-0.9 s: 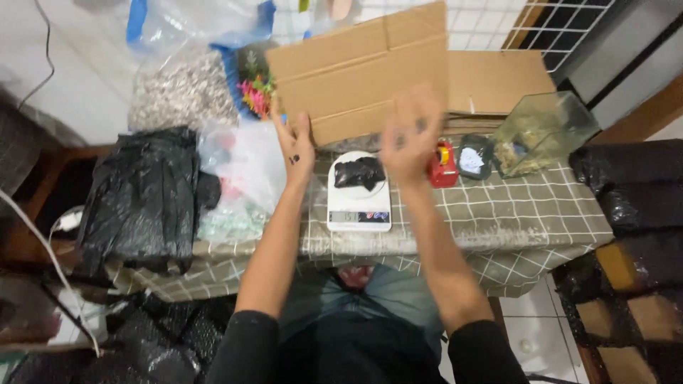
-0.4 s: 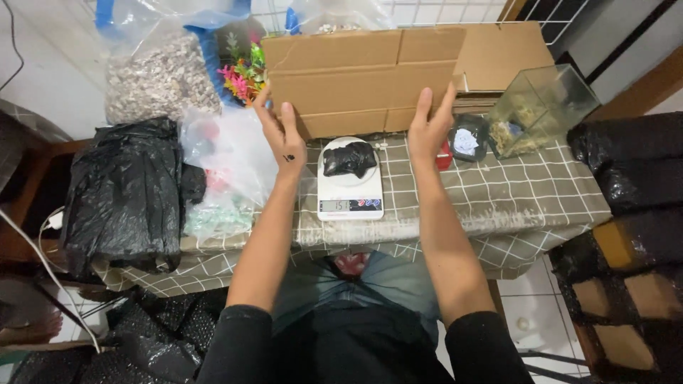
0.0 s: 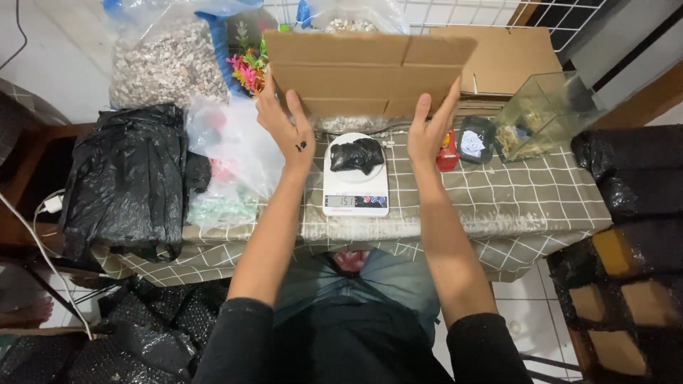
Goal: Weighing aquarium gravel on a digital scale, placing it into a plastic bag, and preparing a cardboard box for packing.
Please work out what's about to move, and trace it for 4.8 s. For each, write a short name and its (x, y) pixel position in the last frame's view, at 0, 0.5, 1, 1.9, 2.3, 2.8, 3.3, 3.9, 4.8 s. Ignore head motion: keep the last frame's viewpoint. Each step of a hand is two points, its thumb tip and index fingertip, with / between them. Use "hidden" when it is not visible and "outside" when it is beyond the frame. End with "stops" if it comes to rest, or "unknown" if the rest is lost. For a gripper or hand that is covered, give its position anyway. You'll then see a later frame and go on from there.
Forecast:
brown cardboard box: (367, 75) (367, 80) (366, 83) (370, 85) (396, 79) (405, 64) (405, 57) (415, 64) (348, 79)
left hand: (287, 95)/(267, 70) (302, 104)/(259, 75) (288, 105)/(256, 72) (304, 113)/(281, 75) (331, 111)/(324, 94) (357, 119)/(343, 104) (354, 116)/(346, 92) (354, 117)/(348, 94) (259, 93)/(275, 111)
right hand: (429, 95)/(459, 77) (431, 100)/(455, 80) (434, 101)/(454, 73) (437, 109)/(452, 81) (458, 108)/(471, 96) (457, 104)/(449, 104) (452, 104)/(446, 103) (451, 108)/(441, 115) (414, 117)/(420, 100)

